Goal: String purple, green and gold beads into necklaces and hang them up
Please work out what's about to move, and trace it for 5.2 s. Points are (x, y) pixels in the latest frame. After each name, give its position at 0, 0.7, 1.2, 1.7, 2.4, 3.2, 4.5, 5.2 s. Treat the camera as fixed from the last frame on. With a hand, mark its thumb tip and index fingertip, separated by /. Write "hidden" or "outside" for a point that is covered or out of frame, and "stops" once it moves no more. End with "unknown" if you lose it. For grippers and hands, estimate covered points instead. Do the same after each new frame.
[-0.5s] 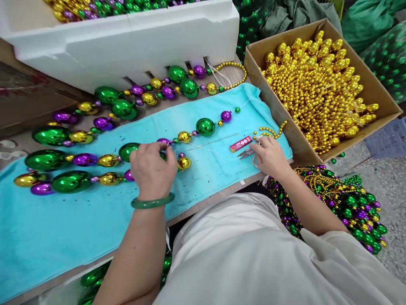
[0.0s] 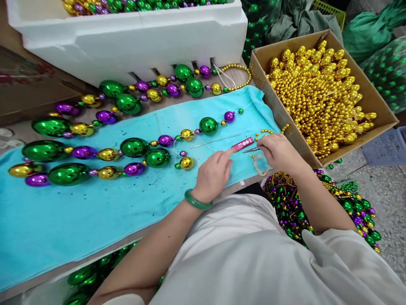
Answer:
short strand of small gold beads: (270, 132) (270, 132) (270, 132) (266, 142) (259, 146) (252, 153) (257, 148) (263, 144)
small scissors with wrapped handles: (258, 156) (324, 152) (274, 164) (244, 175) (257, 175) (275, 109) (259, 128) (259, 128)
left hand: (230, 163)/(235, 154) (244, 155)/(244, 157) (240, 152)/(239, 156) (230, 163)/(236, 157) (226, 151)/(225, 153) (229, 171)/(230, 174) (227, 166)/(228, 167) (219, 158)/(224, 158)
right hand: (260, 147)/(257, 150) (331, 137)/(335, 133) (272, 144)/(277, 150) (238, 174)/(234, 174) (250, 150)/(244, 157) (272, 106)/(272, 105) (288, 179)/(288, 178) (228, 165)/(228, 167)

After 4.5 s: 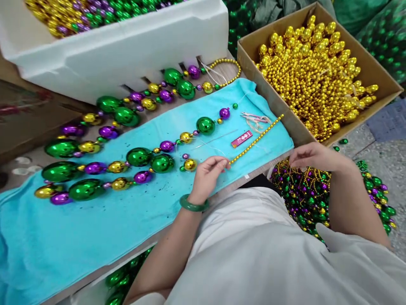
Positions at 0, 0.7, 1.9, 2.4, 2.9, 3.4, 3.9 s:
short strand of small gold beads: (256, 141) (261, 135) (263, 135) (268, 131) (266, 131) (287, 115) (272, 126)
left hand: (228, 162)/(229, 163) (219, 156)/(224, 154) (220, 150)/(222, 149) (224, 154)/(226, 156) (228, 149)/(229, 149) unknown
right hand: (290, 166)/(290, 165) (229, 161)/(229, 163) (223, 160)/(227, 162) (229, 153)/(224, 148) (228, 142)/(228, 146) (225, 149)/(219, 161) (190, 160)/(190, 172)

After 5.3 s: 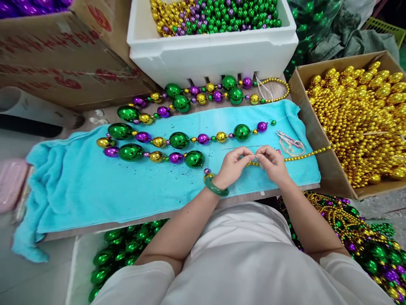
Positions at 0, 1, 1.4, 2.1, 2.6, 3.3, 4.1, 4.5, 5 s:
short strand of small gold beads: (292, 158) (292, 159) (278, 162) (268, 162) (276, 161) (246, 159) (234, 172) (246, 169) (262, 165)
left hand: (255, 157)/(253, 160) (254, 156)/(252, 159) (249, 157)/(246, 159) (231, 156)/(229, 150) (274, 160)/(275, 151) (292, 160)/(294, 154) (275, 168)/(275, 176) (277, 164)/(273, 173) (226, 181)/(224, 173)
right hand: (256, 155)/(257, 158) (258, 156)/(257, 159) (275, 144)/(274, 148) (302, 156)/(293, 156) (285, 158)/(278, 156) (302, 153)/(297, 157) (348, 135)/(346, 131) (277, 167)/(271, 162) (318, 158)/(316, 158)

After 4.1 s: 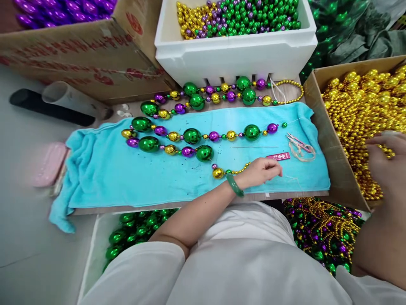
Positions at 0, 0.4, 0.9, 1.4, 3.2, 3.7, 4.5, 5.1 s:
short strand of small gold beads: (241, 170) (253, 168) (269, 166) (244, 172) (250, 174) (250, 173) (248, 173) (245, 173)
left hand: (282, 170)/(281, 178) (284, 165)/(280, 174) (232, 178)/(231, 171) (192, 174)/(192, 173) (200, 177)/(203, 176) (211, 178)/(212, 175) (212, 176)/(214, 174) (220, 176)/(222, 171)
right hand: (364, 142)/(362, 137) (284, 168)/(278, 163) (329, 163)/(326, 163) (308, 170)/(309, 171) (300, 172)/(303, 170) (298, 172)/(301, 170) stops

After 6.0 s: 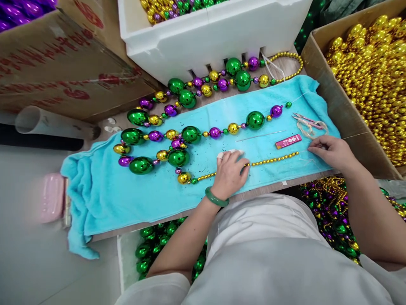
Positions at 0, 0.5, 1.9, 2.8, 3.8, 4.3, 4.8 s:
large purple, green and gold bead necklace, unfinished: (191, 135) (192, 135) (197, 131) (200, 131) (197, 130) (193, 133) (187, 135)
short strand of small gold beads: (255, 164) (259, 163) (234, 168) (240, 165) (237, 165) (232, 168) (263, 161)
left hand: (248, 168)/(248, 165) (257, 166)/(257, 163) (274, 162)/(272, 156) (283, 157)/(280, 155) (281, 159)/(280, 158) (275, 158)/(278, 154) (224, 179)/(225, 178)
right hand: (309, 149)/(310, 149) (310, 148)/(311, 148) (311, 147)/(309, 147) (311, 146)/(310, 147) (312, 145)/(309, 146) (284, 158)/(275, 152) (316, 149)/(313, 148)

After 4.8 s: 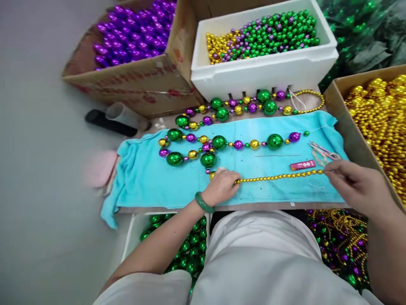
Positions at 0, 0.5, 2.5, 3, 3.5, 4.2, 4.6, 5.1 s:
large purple, green and gold bead necklace, unfinished: (219, 142) (215, 144) (230, 139) (228, 138) (231, 138) (212, 139) stops
short strand of small gold beads: (276, 177) (260, 170) (252, 173) (249, 172) (227, 168) stops
short strand of small gold beads: hidden hidden hidden outside outside (359, 167) (333, 181) (333, 181)
left hand: (238, 185)/(239, 184) (183, 177)/(184, 173) (254, 166)/(251, 169) (241, 174)/(241, 178) (263, 178)/(262, 184) (274, 171)/(273, 173) (269, 169)/(267, 171) (274, 168)/(274, 168)
right hand: (325, 176)/(322, 175) (337, 172)/(336, 169) (372, 171)/(362, 172) outside unknown

